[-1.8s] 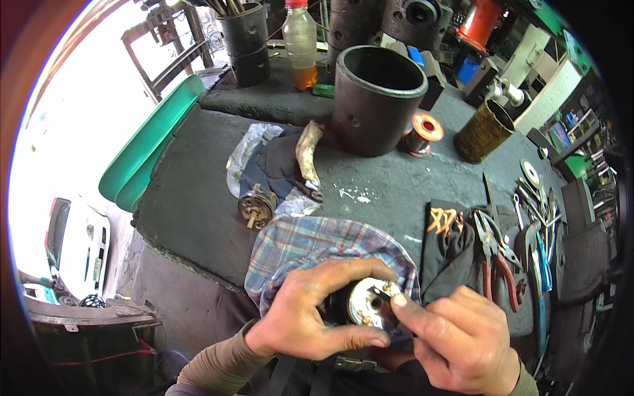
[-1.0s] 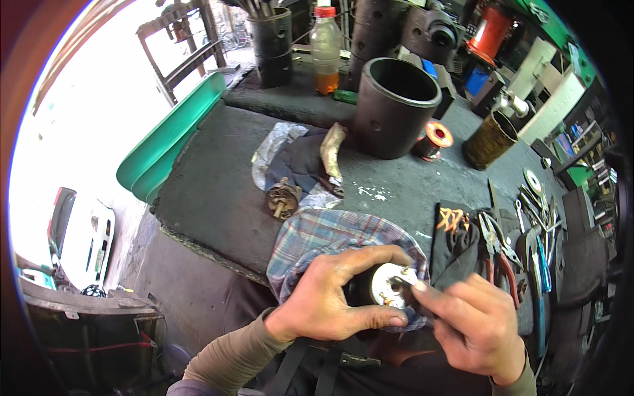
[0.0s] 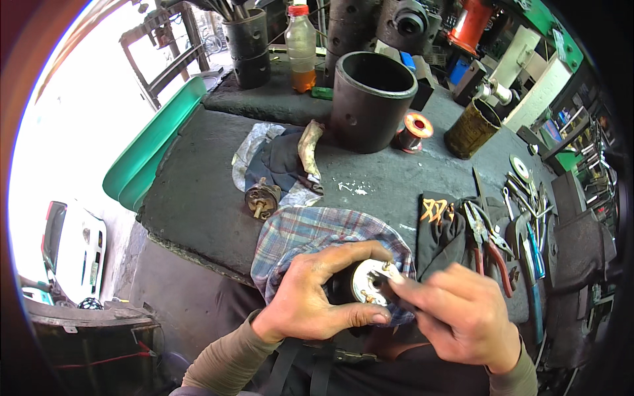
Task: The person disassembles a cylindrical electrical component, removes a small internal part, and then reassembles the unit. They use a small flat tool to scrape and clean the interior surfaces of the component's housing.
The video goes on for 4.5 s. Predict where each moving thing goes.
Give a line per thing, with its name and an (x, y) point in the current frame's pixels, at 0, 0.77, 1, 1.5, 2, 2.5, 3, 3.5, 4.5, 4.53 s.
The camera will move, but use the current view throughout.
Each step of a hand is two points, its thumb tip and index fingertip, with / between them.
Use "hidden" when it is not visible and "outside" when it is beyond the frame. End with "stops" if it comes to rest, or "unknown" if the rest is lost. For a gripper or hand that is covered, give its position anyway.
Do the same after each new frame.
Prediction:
black cylindrical solenoid housing with shiny end: (366, 283) (358, 284) (364, 281) (378, 282) (370, 285) (361, 281) (370, 280) (370, 283) (371, 295) (371, 295)
small flat dark scraper blade: (390, 283) (378, 276) (381, 274) (407, 288) (401, 293) (380, 277) (392, 282) (383, 288) (389, 300) (388, 300)
left hand: (386, 325)/(381, 257) (386, 328)/(380, 259) (389, 324)/(385, 255) (398, 325)/(394, 254) (387, 326)/(385, 259) (385, 323)/(381, 252) (395, 325)/(389, 254) (389, 327)/(383, 256) (388, 336)/(388, 265) (387, 336)/(388, 265)
right hand: (424, 317)/(399, 283) (420, 315)/(394, 284) (417, 308)/(389, 276) (436, 317)/(411, 293) (433, 317)/(405, 291) (416, 307)/(386, 277) (423, 314)/(394, 287) (424, 310)/(390, 289) (431, 327)/(398, 298) (430, 328)/(397, 297)

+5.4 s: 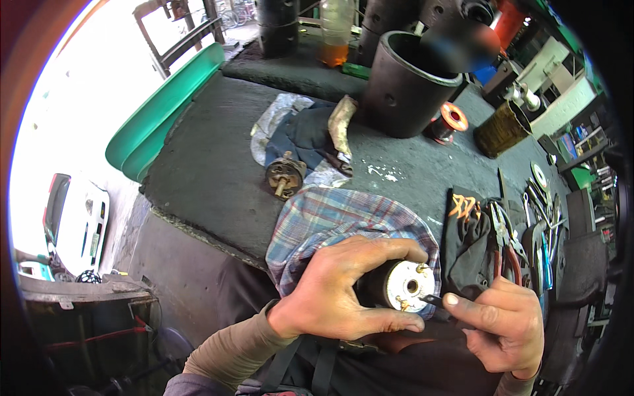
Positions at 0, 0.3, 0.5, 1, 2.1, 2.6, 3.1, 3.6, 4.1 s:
black cylindrical solenoid housing with shiny end: (398, 286) (399, 281) (389, 277) (389, 274) (393, 273) (392, 267) (397, 282) (397, 289) (389, 282)
small flat dark scraper blade: (443, 304) (441, 299) (430, 294) (417, 282) (432, 275) (448, 289) (429, 290) (430, 287) (418, 280)
left hand: (410, 328)/(417, 256) (412, 324)/(416, 251) (404, 321)/(407, 248) (405, 318)/(407, 246) (414, 318)/(406, 242) (403, 318)/(405, 235) (409, 334)/(413, 250) (408, 336)/(420, 258) (405, 329)/(412, 252)
right hand: (465, 336)/(441, 300) (468, 329)/(446, 296) (461, 321)/(435, 289) (450, 317)/(423, 282) (452, 318)/(443, 276) (459, 341)/(460, 300) (437, 325)/(435, 289) (447, 328)/(433, 278) (442, 328)/(424, 283)

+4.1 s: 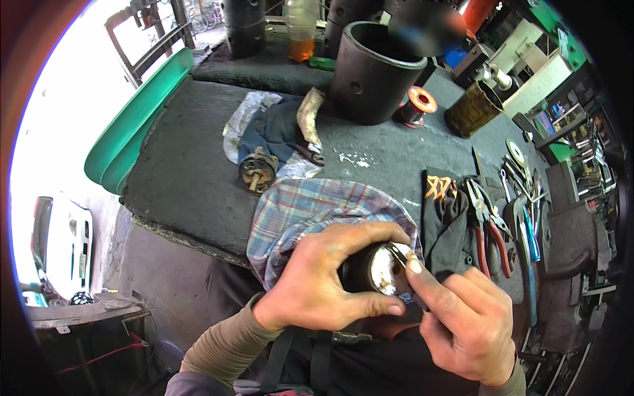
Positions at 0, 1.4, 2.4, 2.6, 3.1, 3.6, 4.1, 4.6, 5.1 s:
black cylindrical solenoid housing with shiny end: (378, 268) (384, 263) (381, 265) (389, 264) (395, 269) (381, 263) (398, 270) (381, 262) (396, 263)
small flat dark scraper blade: (407, 263) (413, 262) (413, 270) (417, 268) (423, 299) (403, 265) (428, 297) (403, 261) (429, 280)
right hand: (436, 310)/(413, 266) (429, 302)/(415, 257) (431, 312)/(417, 270) (433, 311)/(418, 265) (442, 332)/(426, 297) (423, 310)/(409, 269) (441, 336)/(430, 294) (428, 311)/(411, 268) (441, 322)/(432, 281)

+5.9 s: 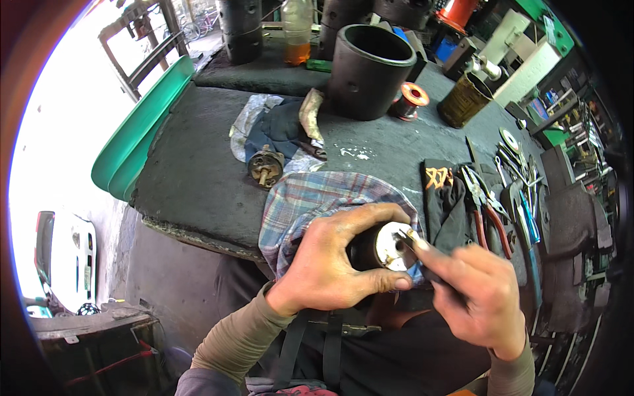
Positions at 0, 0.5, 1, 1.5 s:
small flat dark scraper blade: (414, 247) (420, 246) (425, 262) (401, 233)
right hand: (443, 288)/(421, 248) (443, 286)/(425, 244) (448, 302)/(429, 261) (431, 283)/(411, 241)

